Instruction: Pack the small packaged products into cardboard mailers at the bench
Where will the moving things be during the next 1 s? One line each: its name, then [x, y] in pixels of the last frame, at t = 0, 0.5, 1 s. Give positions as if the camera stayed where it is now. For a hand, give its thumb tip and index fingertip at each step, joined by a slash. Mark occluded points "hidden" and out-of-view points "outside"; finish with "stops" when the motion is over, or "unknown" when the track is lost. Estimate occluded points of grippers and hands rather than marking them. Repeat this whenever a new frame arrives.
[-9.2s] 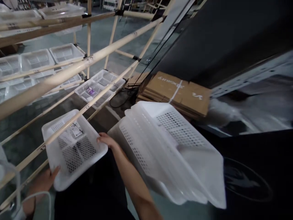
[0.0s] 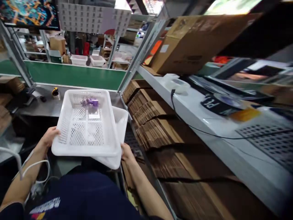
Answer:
right hand: [117, 143]/[117, 143] [115, 98]/[116, 99] [148, 95]/[157, 95]

